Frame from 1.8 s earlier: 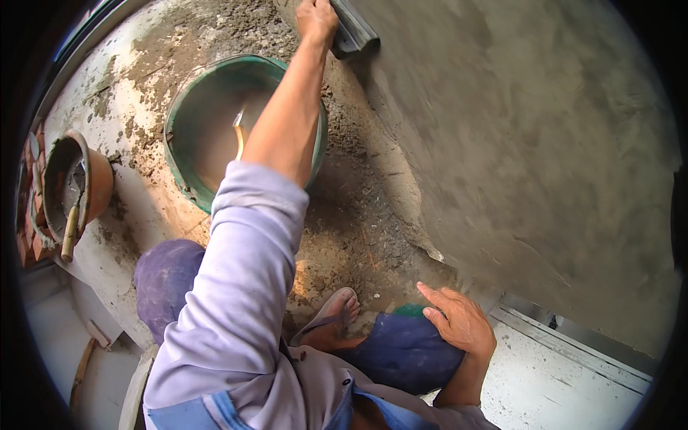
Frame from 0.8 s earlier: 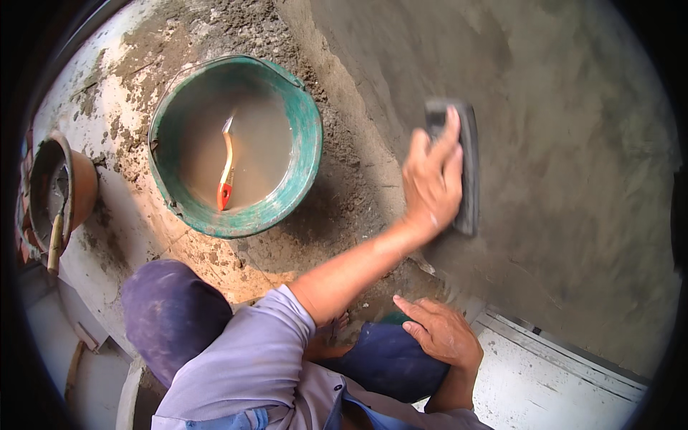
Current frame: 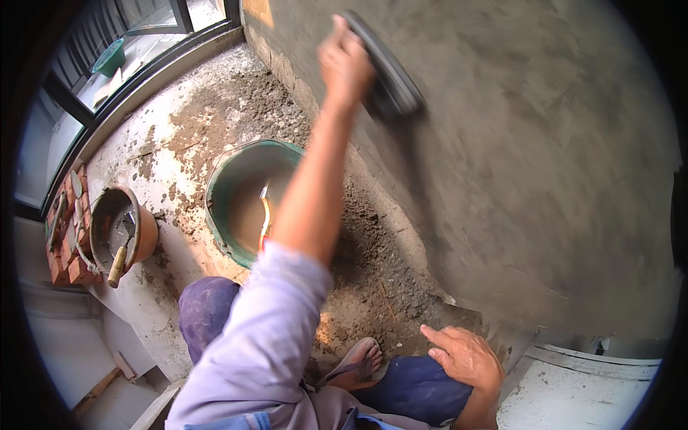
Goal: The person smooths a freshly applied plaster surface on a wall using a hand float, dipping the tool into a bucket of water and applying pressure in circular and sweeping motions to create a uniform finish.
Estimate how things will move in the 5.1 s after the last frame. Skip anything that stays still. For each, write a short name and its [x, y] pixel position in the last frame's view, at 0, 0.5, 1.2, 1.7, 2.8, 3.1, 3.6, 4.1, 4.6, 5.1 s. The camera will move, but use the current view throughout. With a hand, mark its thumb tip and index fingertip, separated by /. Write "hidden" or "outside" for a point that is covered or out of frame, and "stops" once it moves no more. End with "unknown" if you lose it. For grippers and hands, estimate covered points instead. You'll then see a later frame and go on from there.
dark rectangular plastering float: [384, 67] [467, 131] [433, 80] [314, 231] outside [608, 192] [589, 195] [600, 145] [496, 27] outside
left hand: [352, 38]/[346, 21] [432, 87]/[420, 50] outside [211, 69]/[219, 57] [253, 97]/[256, 92] [235, 89]/[240, 85] [232, 93]/[237, 90] [239, 88]/[244, 86] [237, 86]/[242, 83] [237, 78]/[242, 76]
right hand: [431, 353]/[424, 329] [417, 354]/[407, 327] [444, 114]/[362, 96] [312, 221]/[310, 197] [470, 5]/outside [608, 224]/[590, 158] [584, 222]/[564, 155] [596, 176]/[565, 99] [517, 70]/[473, 17] outside

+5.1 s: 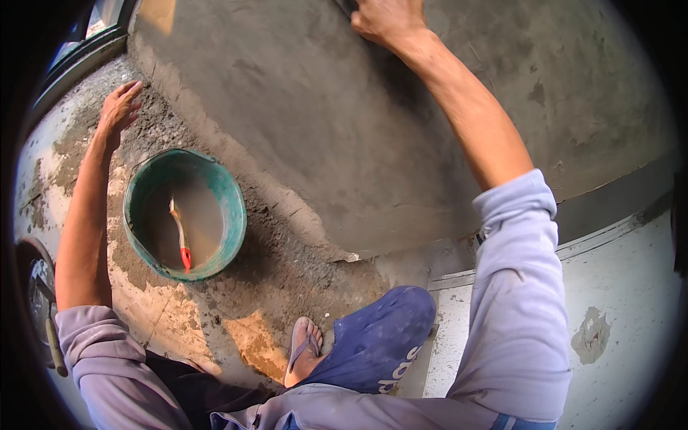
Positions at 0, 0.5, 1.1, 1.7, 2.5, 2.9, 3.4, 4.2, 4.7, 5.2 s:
dark rectangular plastering float: [347, 5] [371, 21] [436, 40] [454, 60] [241, 227] [444, 151] [457, 126] [467, 119] [451, 152] [463, 52]
left hand: [139, 83]/[138, 83] [140, 79]/[140, 81] [136, 87]/[135, 87] [133, 74]/[132, 74] [135, 75]/[135, 76] [129, 77]/[129, 77] [134, 79]/[134, 79] [121, 84]/[121, 84] [122, 78]/[123, 79] [149, 69]/[146, 70]
right hand: [372, 13]/outside [384, 43]/[365, 15] [448, 16]/outside [466, 28]/outside [242, 224]/[226, 206] [444, 175]/[447, 141] [465, 150]/[459, 119] [457, 151]/[453, 115] [446, 176]/[441, 140] [457, 80]/[452, 42]

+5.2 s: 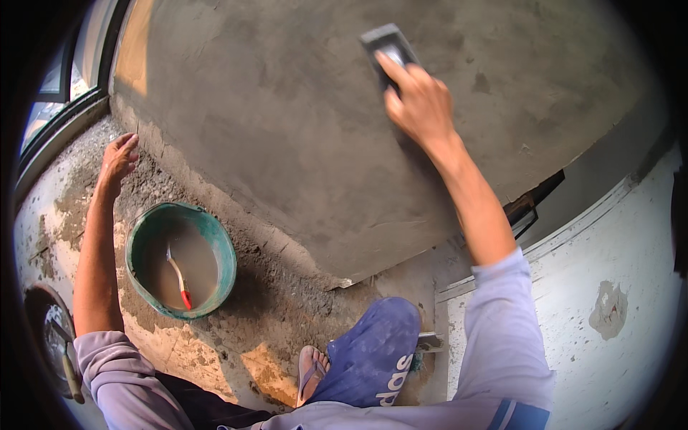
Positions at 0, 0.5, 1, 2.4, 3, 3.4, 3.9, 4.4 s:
dark rectangular plastering float: [394, 64] [435, 23] [349, 46] [288, 76] [205, 118] [225, 166] [174, 250] [174, 251]
left hand: [131, 134]/[129, 134] [117, 147]/[117, 146] [111, 156]/[110, 153] [133, 129]/[134, 128] [154, 140]/[158, 156] [193, 164]/[220, 181] [179, 235]/[165, 224] [180, 242]/[164, 224]
right hand: [396, 93]/[381, 58] [427, 49]/[422, 16] [357, 78]/[336, 54] [290, 101]/[271, 79] [212, 144]/[197, 109] [217, 203]/[216, 181] [306, 344]/[275, 338] [308, 332]/[279, 321]

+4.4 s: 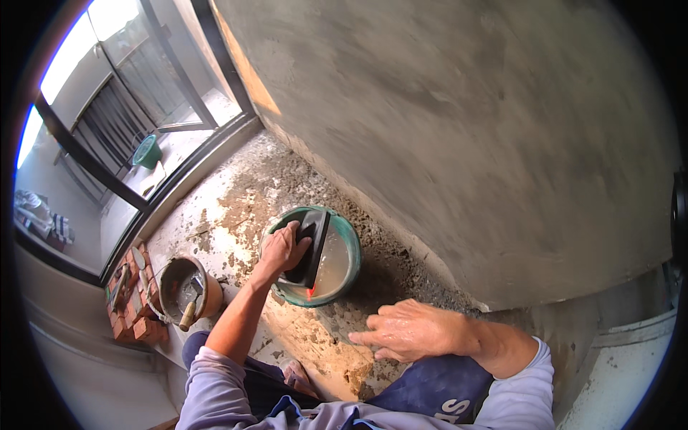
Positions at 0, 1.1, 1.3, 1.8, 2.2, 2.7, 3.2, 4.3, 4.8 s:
dark rectangular plastering float: [305, 248] [325, 33] [358, 151] [398, 103] [382, 52] [414, 98] [431, 120] [447, 150] [431, 201]
left hand: [310, 242]/[300, 225] [302, 8]/outside [351, 147]/[337, 126] [395, 121]/[385, 91] [365, 26]/outside [403, 105]/[387, 77] [417, 132]/[403, 104] [436, 160]/[422, 130] [422, 189]/[406, 166]
right hand: [379, 355]/[355, 334] [430, 333]/[411, 316] [429, 332]/[409, 314] [428, 334]/[408, 317] [431, 336]/[412, 318] [430, 340]/[412, 326] [425, 346]/[407, 331] [432, 343]/[417, 329] [426, 352]/[410, 336]

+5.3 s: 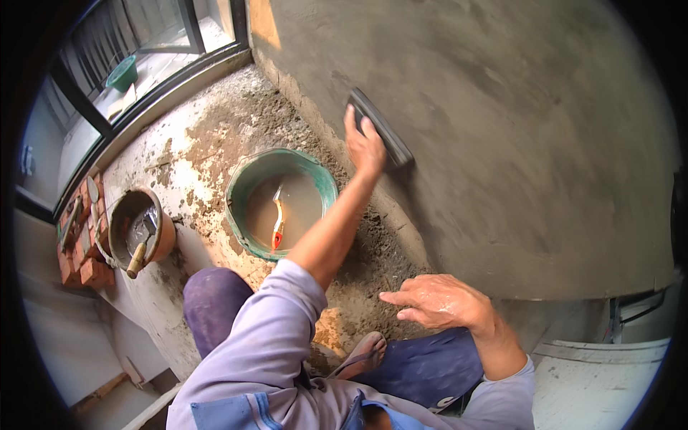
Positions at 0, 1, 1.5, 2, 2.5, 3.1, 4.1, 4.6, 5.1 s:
dark rectangular plastering float: [380, 129] [403, 127] [404, 77] outside hidden hidden hidden hidden outside
left hand: [364, 111]/[345, 99] [375, 107]/[361, 118] [391, 63]/[369, 77] outside unknown
right hand: [402, 317]/[387, 297] outside outside outside/[514, 420] outside/[524, 422] [556, 402]/[548, 386] [496, 426]/[491, 410] outside outside/[481, 428]

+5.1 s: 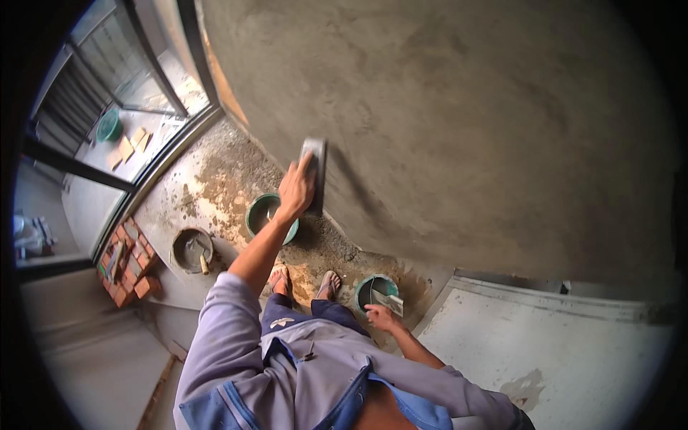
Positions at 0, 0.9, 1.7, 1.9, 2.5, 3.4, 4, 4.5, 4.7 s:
dark rectangular plastering float: [312, 175] [291, 234] [432, 142] [448, 91] [396, 136] hidden hidden hidden hidden
left hand: [314, 171]/[309, 152] [284, 226]/[284, 230] [420, 163]/[435, 129] [440, 102]/[455, 60] [391, 142]/[396, 118] unknown
right hand: [366, 314]/[364, 307] [354, 361]/[351, 352] [376, 304]/[374, 298] [392, 327]/[389, 322] [387, 324]/[385, 318] [377, 305]/[377, 302] [381, 297]/[380, 302] [393, 281]/[391, 285] [395, 276]/[393, 280]

